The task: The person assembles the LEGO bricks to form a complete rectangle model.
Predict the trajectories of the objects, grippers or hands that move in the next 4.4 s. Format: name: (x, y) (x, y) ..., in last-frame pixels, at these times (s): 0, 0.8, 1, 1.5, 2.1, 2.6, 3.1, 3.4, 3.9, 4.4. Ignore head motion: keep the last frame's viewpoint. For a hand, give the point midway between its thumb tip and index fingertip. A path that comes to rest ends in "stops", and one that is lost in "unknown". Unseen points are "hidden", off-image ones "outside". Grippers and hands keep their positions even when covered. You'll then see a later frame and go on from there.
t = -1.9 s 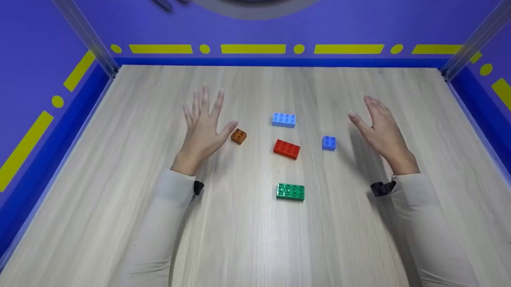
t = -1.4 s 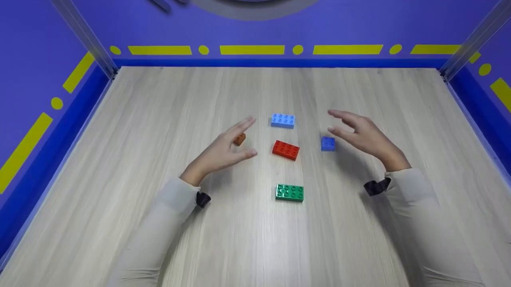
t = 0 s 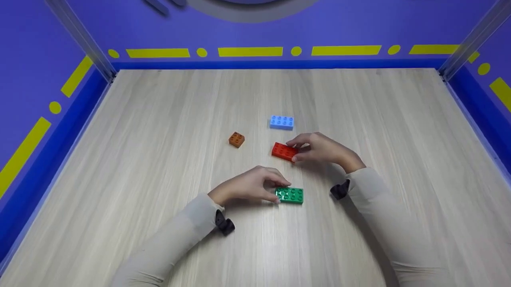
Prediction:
green 2x4 LEGO brick: (289, 195) (286, 193) (284, 192) (279, 186) (276, 181) (273, 177) (273, 172) (273, 169) (273, 166) (273, 164)
red 2x4 LEGO brick: (285, 151) (286, 153) (286, 154) (290, 156) (294, 158) (296, 160) (299, 162) stops
left hand: (287, 196) (284, 196) (282, 195) (277, 190) (274, 184) (271, 180) (270, 176) (270, 173) (272, 169) (272, 167)
right hand: (293, 156) (293, 158) (293, 159) (296, 161) (301, 163) (304, 164) (307, 166) stops

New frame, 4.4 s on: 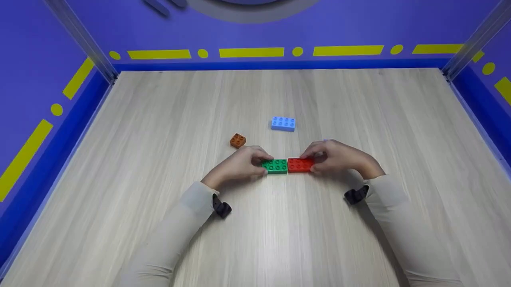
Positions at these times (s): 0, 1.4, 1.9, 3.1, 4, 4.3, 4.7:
right hand: (310, 168) (310, 168) (310, 167) (311, 167) (308, 153) (307, 142) (301, 134)

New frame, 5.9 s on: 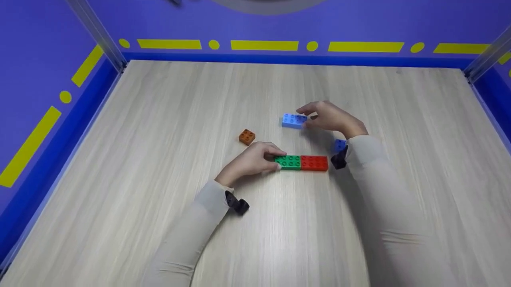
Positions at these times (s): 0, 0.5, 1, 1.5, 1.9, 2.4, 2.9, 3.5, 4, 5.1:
light blue 2x4 LEGO brick: (294, 121) (294, 121) (295, 123) (296, 125) (298, 128) (301, 130) (303, 133) (305, 136) (306, 141) (306, 150)
right hand: (303, 123) (302, 124) (302, 128) (303, 130) (305, 132) (308, 134) (311, 138) (313, 141) (315, 145) (314, 154)

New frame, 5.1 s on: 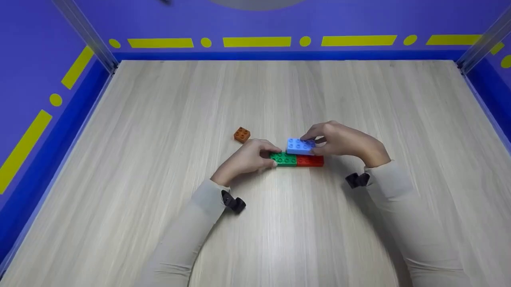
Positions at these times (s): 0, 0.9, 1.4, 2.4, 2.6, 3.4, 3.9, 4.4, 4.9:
right hand: (310, 150) (308, 156) (307, 157) stops

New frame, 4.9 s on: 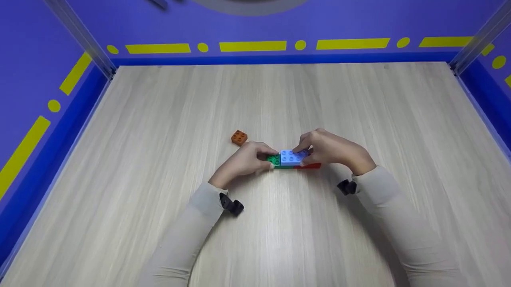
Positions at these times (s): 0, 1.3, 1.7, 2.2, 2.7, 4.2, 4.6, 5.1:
left hand: (279, 163) (278, 163) (278, 163) (277, 162) (265, 152) (246, 143) (246, 146) (247, 149)

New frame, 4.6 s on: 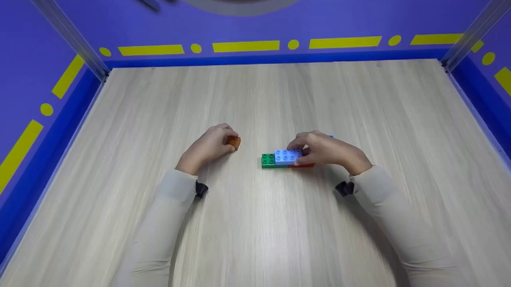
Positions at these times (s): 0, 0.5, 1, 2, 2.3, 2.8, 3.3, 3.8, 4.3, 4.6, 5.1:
orange-brown 2x2 LEGO brick: (233, 143) (235, 144) (240, 146) (252, 148) (255, 149) (260, 151) (262, 152) (265, 154) stops

